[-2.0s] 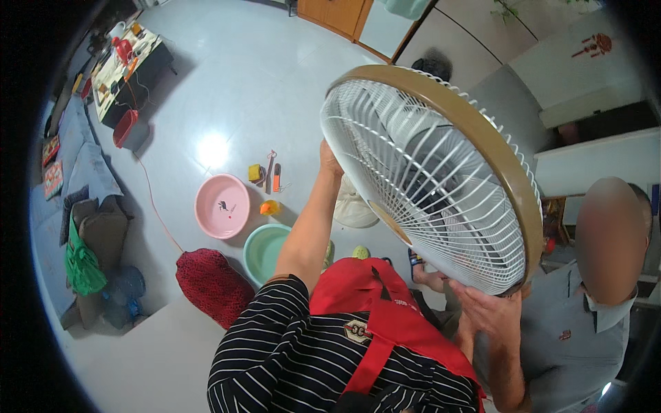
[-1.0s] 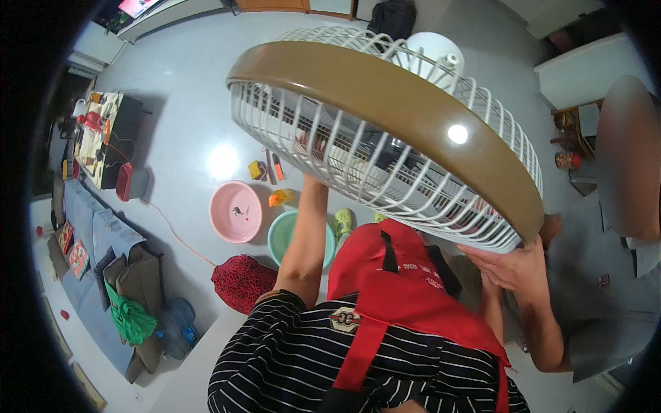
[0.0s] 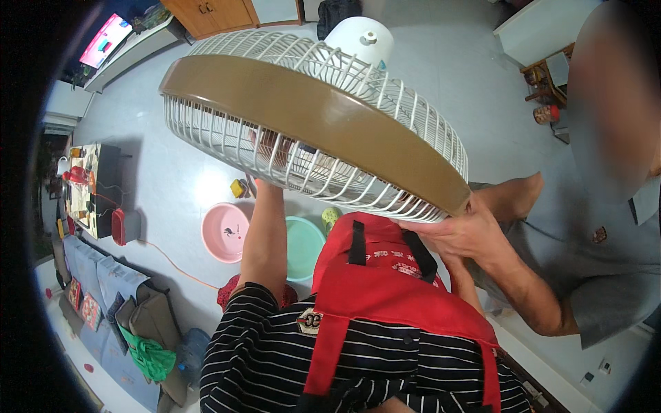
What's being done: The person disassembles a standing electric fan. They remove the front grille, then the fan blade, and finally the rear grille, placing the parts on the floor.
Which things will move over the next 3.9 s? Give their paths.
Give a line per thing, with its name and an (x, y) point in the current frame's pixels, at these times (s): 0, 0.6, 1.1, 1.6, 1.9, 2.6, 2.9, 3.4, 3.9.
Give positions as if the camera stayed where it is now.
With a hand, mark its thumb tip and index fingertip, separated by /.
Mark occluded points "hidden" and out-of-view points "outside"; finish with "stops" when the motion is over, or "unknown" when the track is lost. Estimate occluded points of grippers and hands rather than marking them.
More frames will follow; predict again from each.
white wire front fan grille: (310, 165) (314, 152) (311, 152) (293, 164) (299, 149) (307, 168) (300, 194) (316, 223) (316, 225)
brown plastic fan rim ring: (325, 114) (319, 94) (329, 106) (302, 152) (258, 220) (243, 246) (224, 288) (250, 292) (309, 309)
left hand: (248, 142)/(263, 127) (270, 143)/(286, 128) (208, 116)/(221, 98) (189, 129)/(194, 114) (195, 122)/(200, 106) (208, 148)/(215, 128) (212, 175)/(216, 156) (234, 208)/(236, 193) (275, 239)/(275, 225)
right hand: (450, 193)/(415, 189) (431, 201)/(400, 190) (456, 207)/(416, 195) (439, 207)/(400, 228) (425, 244)/(407, 222) (432, 239)/(417, 215) (431, 238)/(421, 212) (437, 238)/(450, 217) (416, 274)/(425, 244)

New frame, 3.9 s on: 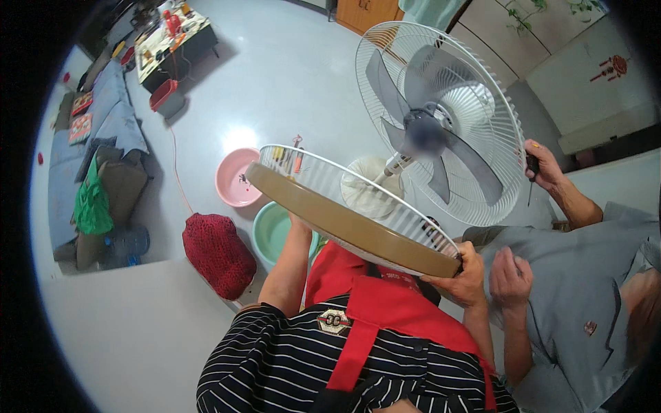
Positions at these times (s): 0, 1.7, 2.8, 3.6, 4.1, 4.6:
white wire front fan grille: (356, 204) (339, 276) (297, 287) (351, 305) (371, 288) (364, 269)
brown plastic fan rim ring: (351, 227) (333, 299) (298, 304) (352, 311) (379, 306) (371, 291)
left hand: (299, 200)/(308, 190) (303, 333)/(296, 318) (285, 357)/(271, 342) (310, 335)/(314, 336) (334, 362)/(323, 352) (347, 358)/(335, 349)
right hand: (423, 279)/(447, 256) (370, 343)/(368, 341) (380, 299)/(382, 294) (396, 314)/(401, 305) (397, 311)/(407, 304) (389, 289)/(390, 289)

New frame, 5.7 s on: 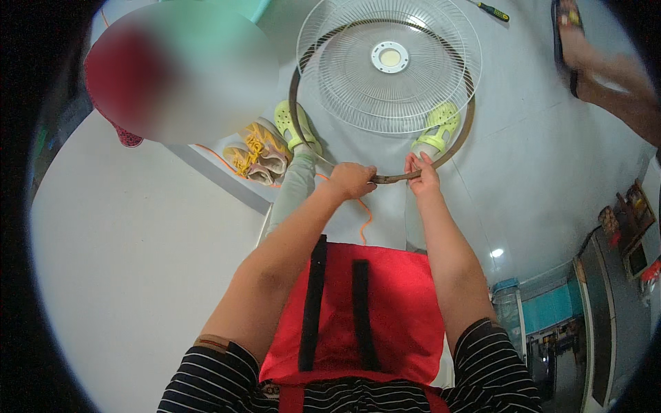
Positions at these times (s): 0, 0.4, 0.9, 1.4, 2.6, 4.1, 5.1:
white wire front fan grille: (389, 60) (382, 64) (386, 62) (366, 40) stops
brown plastic fan rim ring: (384, 108) (389, 114) (391, 112) (453, 178) (519, 157) hidden hidden
left hand: (374, 188)/(368, 176) (341, 119)/(331, 133) (344, 118)/(342, 114) (347, 115)/(359, 114) (262, 326)/(221, 297) unknown
right hand: (416, 158)/(422, 153) (423, 166)/(426, 158) (430, 159)/(434, 153) (515, 237)/(512, 228) unknown

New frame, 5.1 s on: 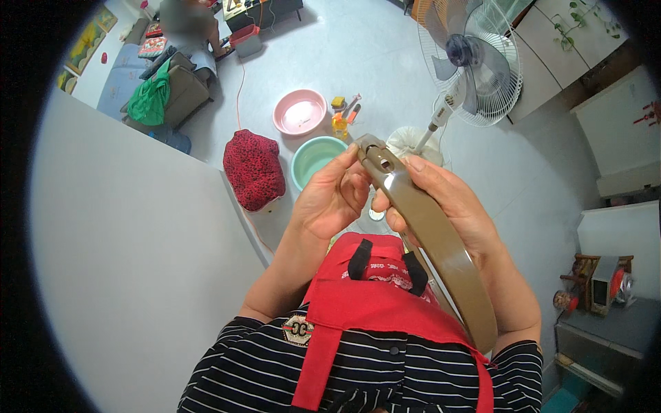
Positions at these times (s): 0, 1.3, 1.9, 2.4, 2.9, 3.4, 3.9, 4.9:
brown plastic fan rim ring: (426, 227) (402, 218) (376, 180) (364, 175) (402, 251) (402, 246) (400, 246) (416, 244)
left hand: (340, 147)/(369, 143) (345, 157)/(358, 149) (367, 179)/(370, 152) (370, 203)/(369, 151) (360, 249)/(355, 258) (360, 240)/(356, 254) (360, 247)/(347, 255) (376, 233)/(358, 242)
right hand: (414, 153)/(381, 170) (409, 196)/(389, 196) (414, 212)/(404, 206) (417, 234)/(421, 218) (427, 260)/(423, 259) (429, 257)/(428, 251) (431, 257)/(434, 252) (445, 263)/(445, 258)

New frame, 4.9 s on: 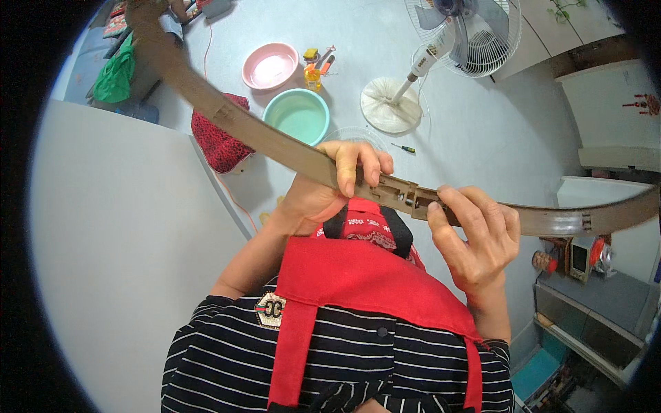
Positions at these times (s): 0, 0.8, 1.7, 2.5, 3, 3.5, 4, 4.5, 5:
brown plastic fan rim ring: (407, 196) (417, 201) (463, 120) (449, 117) (460, 125) (528, 250) (467, 245) (457, 237) (445, 223)
left hand: (359, 183)/(336, 195) (373, 203)/(353, 211) (376, 175)/(358, 187) (385, 196)/(363, 181) (387, 245)/(393, 198) (527, 246)/(536, 191) (478, 244)/(491, 211) (459, 247)/(471, 209) (462, 241)/(470, 204)
right hand: (440, 218)/(439, 213) (446, 218)/(443, 214) (451, 230)/(452, 220) (441, 235)/(447, 224) (455, 266)/(465, 251) (521, 320)/(564, 261) (512, 305)/(513, 236) (514, 296)/(508, 235) (512, 291)/(500, 230)

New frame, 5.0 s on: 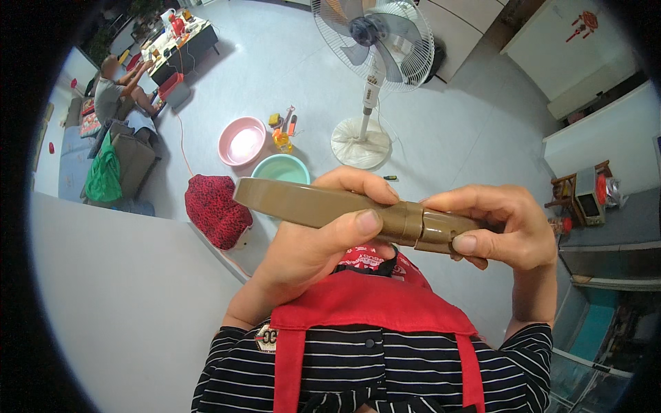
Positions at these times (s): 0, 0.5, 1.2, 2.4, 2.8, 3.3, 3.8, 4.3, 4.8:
brown plastic fan rim ring: (367, 215) (367, 217) (368, 218) (401, 217) (422, 217) (437, 245) (445, 239) (431, 251) (431, 251)
left hand: (373, 220)/(385, 195) (381, 221)/(393, 193) (387, 215)/(403, 196) (370, 164)/(388, 168) (333, 233)/(336, 241) (325, 262)/(326, 262) (350, 261)/(347, 263) (331, 290)/(328, 283) (288, 241)/(287, 243)
right hand: (456, 249)/(426, 205) (446, 247)/(420, 209) (445, 240)/(421, 211) (437, 204)/(426, 192) (442, 222)/(441, 214) (440, 257)/(440, 252) (446, 253)/(445, 247) (397, 275)/(397, 272) (393, 242)/(394, 242)

